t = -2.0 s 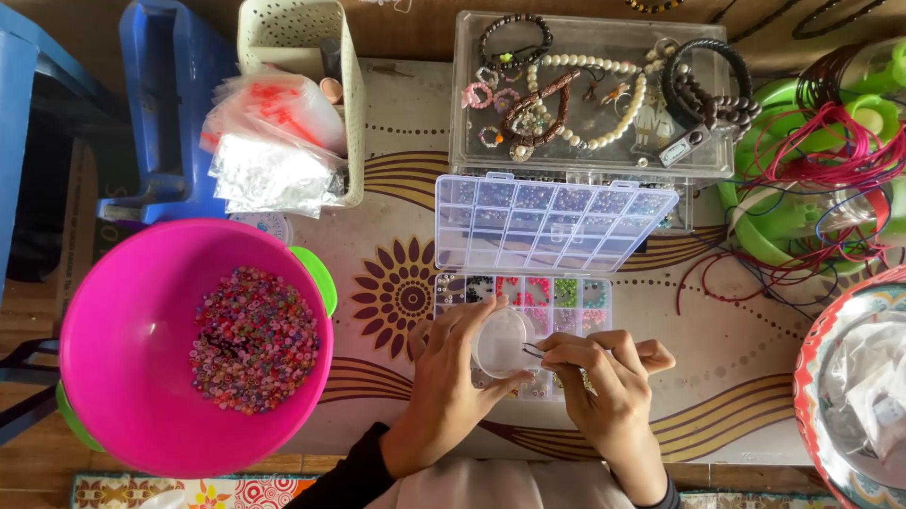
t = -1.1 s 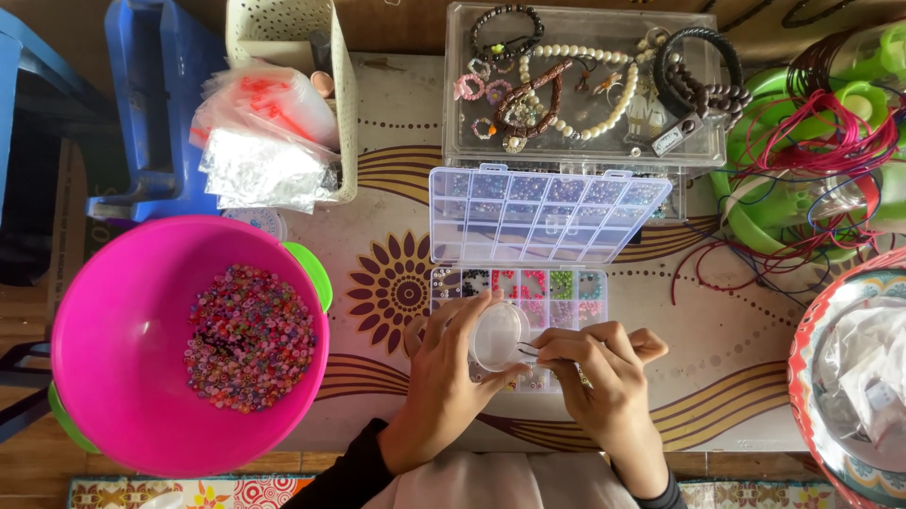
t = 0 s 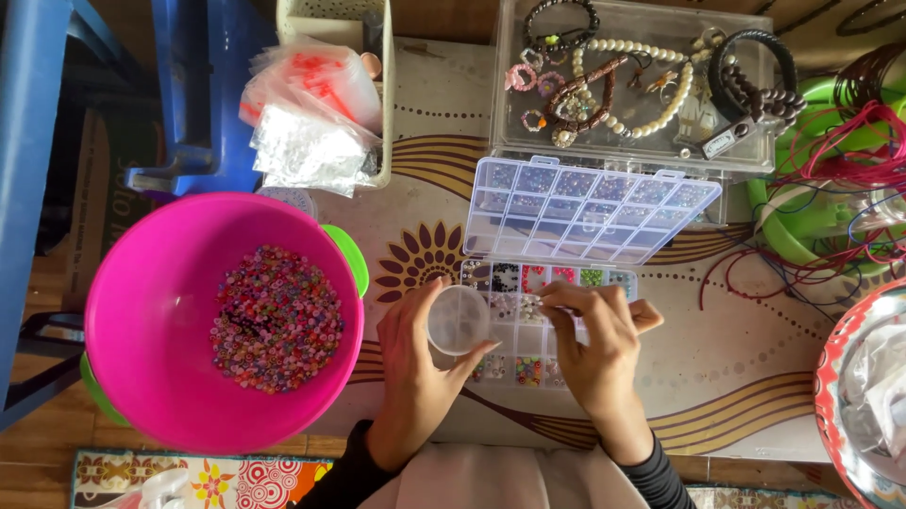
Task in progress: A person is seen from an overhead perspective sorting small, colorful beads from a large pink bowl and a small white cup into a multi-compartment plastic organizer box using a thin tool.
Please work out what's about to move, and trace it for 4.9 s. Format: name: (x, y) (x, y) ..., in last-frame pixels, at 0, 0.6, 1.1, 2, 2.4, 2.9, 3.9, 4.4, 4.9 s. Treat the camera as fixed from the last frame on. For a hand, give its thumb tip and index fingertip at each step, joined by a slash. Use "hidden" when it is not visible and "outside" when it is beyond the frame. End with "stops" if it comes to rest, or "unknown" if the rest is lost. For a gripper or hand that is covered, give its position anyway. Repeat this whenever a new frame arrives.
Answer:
small translucent plastic cup: (457, 321) (345, 390) (191, 317) (211, 414) (244, 320) (253, 396) (254, 382) (281, 359) (248, 386)
black tweezers: (549, 304) hidden hidden hidden hidden hidden hidden (303, 305) (299, 304)
pink bowl with green handles: (224, 324) (224, 324) (260, 324) (222, 346) (248, 347) (268, 347) (275, 341) (280, 346) (273, 323)
left hand: (498, 343)/(437, 285) (398, 414)/(280, 370) (192, 373)/(188, 347) (95, 387)/(71, 357) (163, 393)/(131, 367) (183, 407)/(139, 378) (168, 415)/(124, 387) (150, 437)/(120, 404) (313, 445)/(134, 386)
right hand: (543, 298)/(548, 294) (391, 362)/(370, 337) (222, 293)/(232, 308) (228, 412)/(233, 404) (275, 329)/(256, 315) (282, 400)/(279, 385) (294, 390)/(273, 378) (287, 331)/(314, 339) (283, 327)/(313, 345)

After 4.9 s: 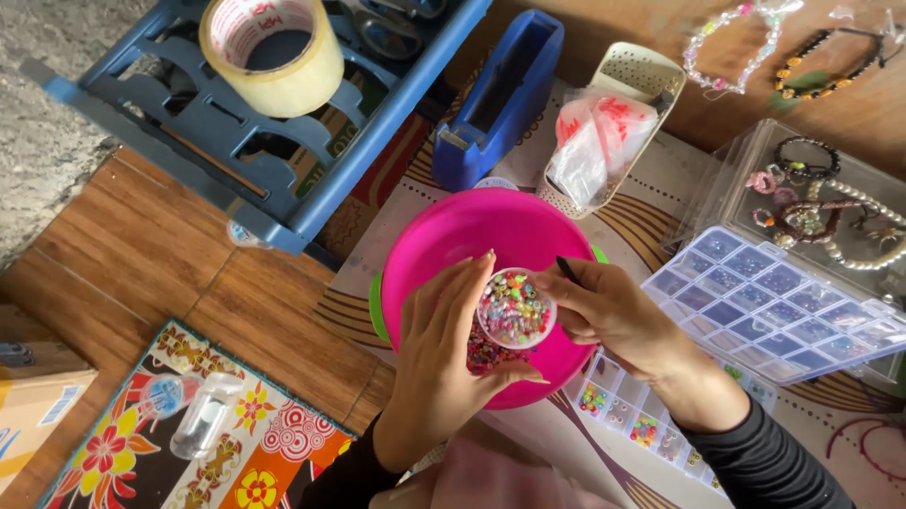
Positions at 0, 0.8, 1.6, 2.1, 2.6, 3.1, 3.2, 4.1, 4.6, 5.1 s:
small translucent plastic cup: (515, 308) (753, 415) (753, 414) (745, 400) (739, 409) (738, 407) (734, 411) (741, 434) (731, 432) (730, 431)
black tweezers: (568, 271) (893, 444) (800, 429) (792, 404) (789, 415) (763, 483) (755, 480) (777, 468) (762, 435) (761, 442)
left hand: (547, 376)/(490, 262) (738, 465)/(776, 348) (739, 461)/(775, 359) (737, 451)/(773, 353) (741, 456)/(767, 375) (733, 455)/(773, 379) (728, 455)/(772, 385) (720, 483)/(781, 380) (713, 477)/(770, 381) (713, 477)/(770, 382)
right hand: (544, 282)/(559, 306) outside (808, 444)/(833, 450) (782, 413)/(805, 404) (791, 426)/(811, 425) (773, 494)/(793, 496) (764, 488)/(782, 488) (785, 486)/(819, 491) (765, 448)/(791, 453) (774, 465)/(803, 469)

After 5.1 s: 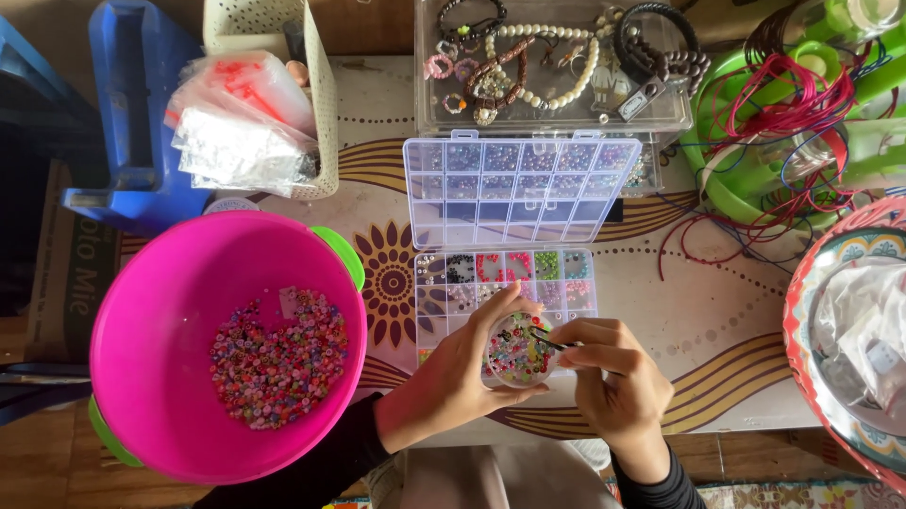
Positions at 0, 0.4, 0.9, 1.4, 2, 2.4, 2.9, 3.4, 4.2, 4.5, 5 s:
black tweezers: (549, 341) (579, 360) (518, 336) (592, 369) (561, 361) (565, 364) (563, 363) (584, 353) (605, 355) (557, 373) (555, 373)
left hand: (539, 393)/(515, 287) (544, 386)/(513, 283) (534, 388)/(503, 277) (537, 384)/(499, 273) (541, 387)/(509, 277) stops
right hand: (576, 349)/(581, 350) (597, 368)/(604, 368) (543, 342)/(542, 343) (623, 365)/(628, 381) (567, 370)/(586, 367) (578, 373)/(597, 375) (574, 370)/(593, 372) (588, 359)/(596, 353) (619, 358)/(626, 357) (571, 374)/(582, 379) (563, 374)/(577, 380)

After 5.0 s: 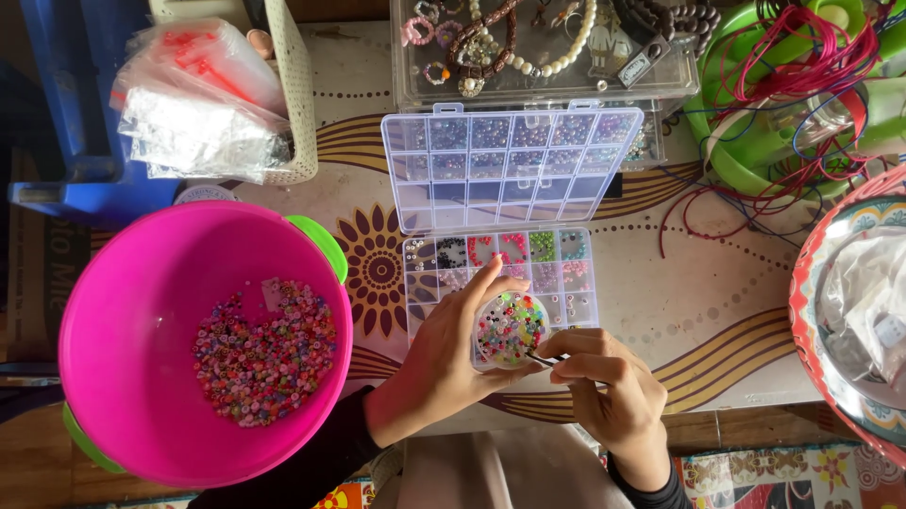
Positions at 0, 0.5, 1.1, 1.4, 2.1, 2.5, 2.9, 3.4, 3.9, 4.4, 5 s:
small translucent plastic cup: (511, 329) (511, 328) (515, 336) (512, 332) (508, 334) (492, 330) (475, 323) (458, 318) (457, 303) (453, 309) (450, 311)
black tweezers: (546, 361) (593, 364) (561, 340) (546, 334) (581, 353) (603, 329) (579, 297) (505, 301) (533, 320) (528, 314) (509, 324)
left hand: (535, 369)/(495, 263) (537, 365)/(497, 261) (541, 373)/(502, 269) (536, 371)/(500, 266) (538, 371)/(495, 270) (531, 361)/(462, 260) (512, 360)/(457, 256) (497, 358)/(437, 247) (492, 348)/(437, 240) (490, 348)/(429, 245) (483, 351)/(429, 249)
right hand: (555, 361)/(569, 368) (627, 372)/(625, 382) (582, 347)/(588, 351) (555, 342)/(561, 336) (603, 356)/(604, 361) (622, 336)/(633, 339) (571, 313)/(605, 285) (507, 300)/(516, 282) (539, 330)/(551, 305) (531, 323)/(553, 300) (511, 336)/(518, 315)

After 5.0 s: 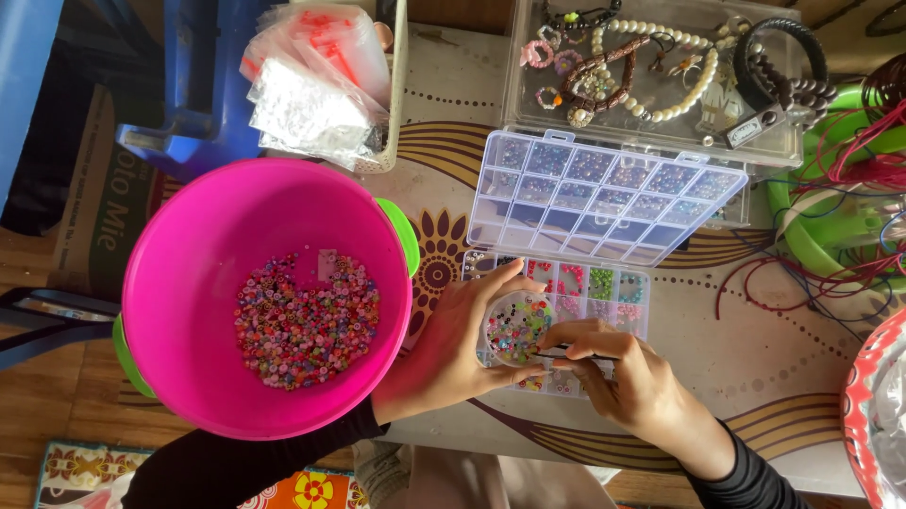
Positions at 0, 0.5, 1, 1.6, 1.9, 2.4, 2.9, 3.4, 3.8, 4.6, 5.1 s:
small translucent plastic cup: (518, 328) (478, 312) (451, 315) (448, 315) (446, 318) (465, 328) (483, 333) (480, 333) stops
black tweezers: (569, 353) (524, 378) (486, 327) (502, 349) (481, 344) (549, 376) (497, 362) (531, 334) (571, 354) (509, 341) (504, 344)
left hand: (538, 373)/(517, 265) (505, 356)/(472, 247) (472, 347)/(420, 242) (472, 347)/(416, 241) (480, 354)/(425, 246) (492, 362)/(448, 258) (497, 367)/(471, 267) (504, 372)/(470, 265) (506, 368)/(465, 263) (503, 374)/(461, 264) (498, 373)/(462, 263)
right hand: (566, 366)/(584, 347) (524, 383)/(541, 375) (513, 377)/(524, 375) (493, 354)/(506, 344) (483, 350)/(497, 334) (560, 384)/(561, 361) (499, 368)/(503, 353) (524, 351)/(538, 328) (564, 374)/(570, 352) (518, 350)/(526, 331) (509, 355)/(520, 336)

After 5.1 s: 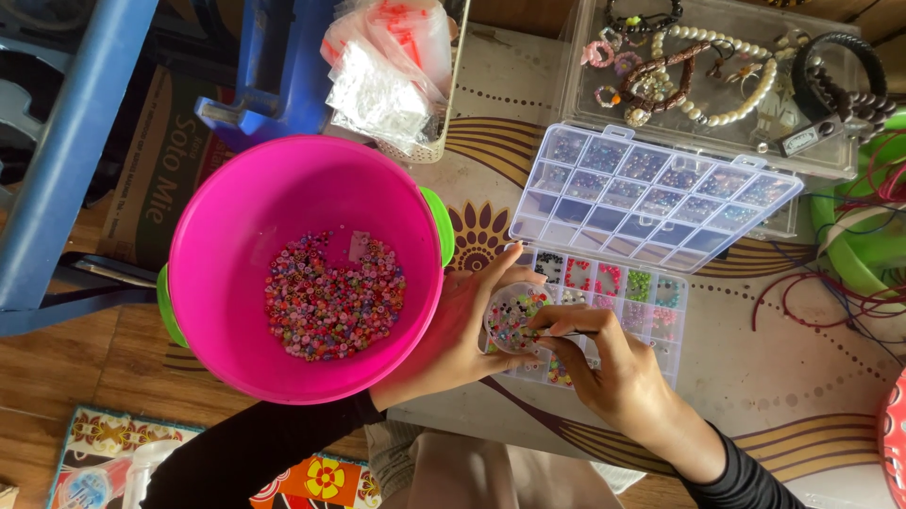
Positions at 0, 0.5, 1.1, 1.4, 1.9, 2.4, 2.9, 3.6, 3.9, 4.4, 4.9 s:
black tweezers: (546, 332) (538, 355) (543, 326) (603, 363) (610, 322) (557, 321) (613, 351) (564, 332) (590, 368) (566, 329) (608, 372)
left hand: (537, 362)/(514, 248) (530, 349)/(501, 234) (533, 358)/(512, 242) (545, 361)/(527, 249) (546, 362)/(533, 256) stops
right hand: (549, 344)/(565, 325) (551, 364)/(563, 352) (553, 337)/(566, 327) (613, 372)/(631, 360) (606, 332)/(636, 313) (571, 331)/(580, 322) (612, 366)/(627, 343) (579, 345)/(583, 333) (606, 391)/(604, 367) (576, 348)/(581, 330) (614, 389)/(620, 366)

